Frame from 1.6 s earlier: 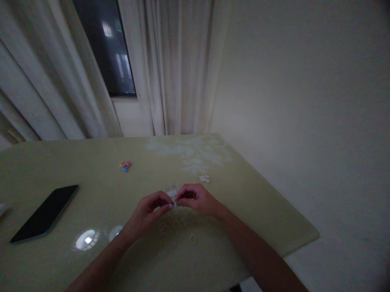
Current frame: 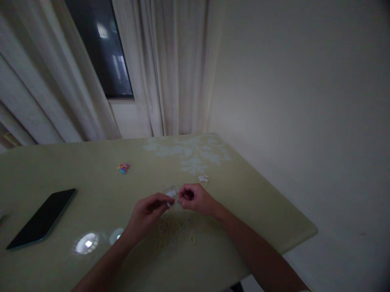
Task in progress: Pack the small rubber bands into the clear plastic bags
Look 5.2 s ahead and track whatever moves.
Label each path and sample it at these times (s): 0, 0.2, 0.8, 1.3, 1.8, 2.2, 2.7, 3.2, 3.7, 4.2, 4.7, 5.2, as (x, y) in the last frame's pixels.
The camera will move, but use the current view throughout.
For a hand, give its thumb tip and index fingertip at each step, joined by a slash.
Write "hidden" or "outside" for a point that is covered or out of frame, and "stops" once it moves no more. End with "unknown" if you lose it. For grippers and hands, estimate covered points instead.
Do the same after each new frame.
bunch of pale blue rubber bands: (169, 204) (171, 206) (172, 205) (169, 204) (173, 210) (173, 209) (170, 203) (171, 200) (173, 198) (174, 195) (173, 193) (172, 196)
left hand: (169, 203)/(172, 202) (171, 206)/(173, 204) (172, 205)/(172, 203) (170, 203)/(171, 201) (173, 209)/(175, 209) (172, 209)/(175, 207) (170, 203)/(172, 201) (172, 201)/(175, 195) (172, 200)/(176, 193) (174, 199)/(177, 189) (172, 199)/(176, 190) (172, 200)/(173, 192)
right hand: (178, 204)/(179, 202) (175, 205)/(177, 203) (172, 204)/(173, 203) (193, 220)/(190, 220) (178, 207)/(181, 205) (176, 209)/(175, 206) (171, 207)/(173, 202) (171, 203)/(170, 202) (171, 202)/(172, 201) (173, 198)/(173, 198) (172, 198)/(172, 198) (170, 203)/(170, 202)

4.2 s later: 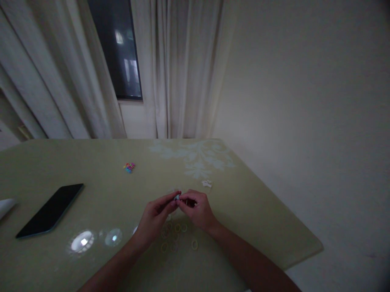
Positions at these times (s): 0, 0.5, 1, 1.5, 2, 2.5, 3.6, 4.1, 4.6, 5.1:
bunch of pale blue rubber bands: (177, 198) (177, 196) (176, 199) (177, 200) (178, 200) (177, 199) (169, 188) (170, 190) hidden hidden
left hand: (178, 202)/(181, 193) (176, 202)/(180, 193) (176, 204)/(177, 195) (176, 205)/(179, 197) (174, 203)/(181, 192) (172, 200)/(179, 194) (171, 205)/(170, 185) stops
right hand: (177, 202)/(176, 202) (175, 201)/(175, 201) (174, 205)/(174, 205) (175, 204)/(174, 206) (175, 202)/(175, 204) (175, 203)/(176, 205) (172, 193)/(171, 196) stops

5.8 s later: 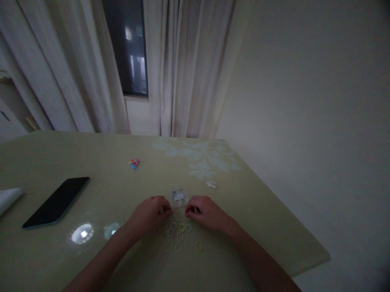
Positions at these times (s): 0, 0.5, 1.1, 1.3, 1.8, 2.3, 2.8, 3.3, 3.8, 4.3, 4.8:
left hand: (169, 211)/(169, 214) (169, 210)/(169, 214) (187, 207)/(186, 205) (187, 207)/(186, 205) (183, 207)/(181, 199) (155, 212)/(157, 216) (152, 222)/(153, 226) (162, 202)/(160, 205) (182, 207)/(181, 202) (183, 208)/(180, 202) (182, 211)/(180, 201)
right hand: (187, 216)/(186, 216) (189, 232)/(189, 229) (186, 209)/(188, 208) (187, 208)/(189, 206) (182, 207)/(180, 203) (182, 205)/(183, 206) (182, 206)/(182, 207) (182, 207)/(181, 207) (184, 202)/(183, 204) (181, 207)/(178, 201) (184, 207)/(181, 206)

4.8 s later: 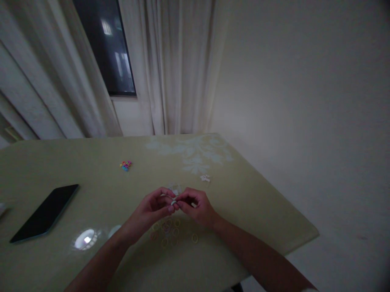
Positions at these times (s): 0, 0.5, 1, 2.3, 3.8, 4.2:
bunch of green rubber bands: (174, 203) (172, 207) (179, 189) (168, 188) stops
left hand: (174, 208)/(173, 198) (171, 211)/(171, 206) (160, 196)/(160, 193) (156, 223)/(157, 224) (178, 200)/(177, 200) (178, 203)/(173, 202)
right hand: (177, 204)/(175, 203) (172, 212)/(171, 205) (178, 189)/(179, 190) (173, 185)/(173, 187) (179, 202)/(181, 201) (176, 203)/(178, 202)

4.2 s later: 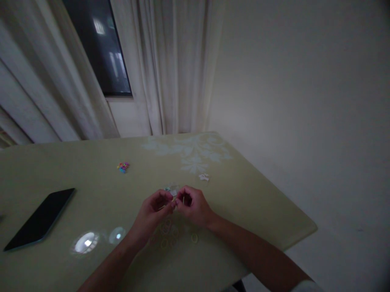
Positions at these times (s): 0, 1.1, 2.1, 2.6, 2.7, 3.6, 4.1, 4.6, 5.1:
bunch of yellow rubber bands: (174, 201) (171, 200) (165, 196) (168, 199) (168, 200) (170, 198) (161, 190) (163, 194) (168, 201)
left hand: (177, 203)/(172, 202) (175, 201)/(172, 198) (167, 196)/(167, 191) (168, 199)/(171, 194) (169, 200)/(170, 195) (170, 199)/(172, 195) (161, 191)/(160, 188) (164, 195)/(164, 193) (168, 200)/(169, 199)
right hand: (175, 203)/(177, 202) (173, 203)/(174, 201) (173, 199)/(173, 200) (175, 196)/(175, 199) (175, 196)/(174, 199) (174, 194)/(174, 198) (168, 222)/(168, 219) (172, 222)/(172, 217) (175, 209)/(174, 207)

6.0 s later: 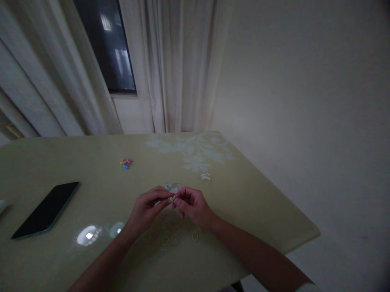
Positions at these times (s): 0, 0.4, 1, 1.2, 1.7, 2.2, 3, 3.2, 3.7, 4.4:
bunch of yellow rubber bands: (171, 200) (167, 195) (164, 192) (165, 194) (166, 195) (169, 198) (173, 206) (172, 203) (165, 193) (168, 198)
single yellow rubber band: (165, 241) (165, 241) (165, 241) (165, 241) (165, 241) (165, 241) (165, 241) (165, 241) (168, 230) (171, 217)
left hand: (172, 199)/(175, 197) (169, 195)/(168, 194) (166, 192)/(166, 190) (167, 194)/(167, 192) (168, 194)/(168, 192) (170, 198)/(170, 197) (173, 206)/(175, 203) (172, 201)/(174, 202) (167, 193)/(166, 191) (169, 198)/(169, 196)
right hand: (174, 200)/(176, 202) (171, 205)/(172, 203) (168, 227)/(169, 221) (168, 227)/(171, 221) (172, 228)/(172, 221) (176, 214)/(175, 211) (173, 207)/(174, 204) (175, 201)/(173, 202) (164, 244)/(162, 242) (170, 217)/(173, 215)

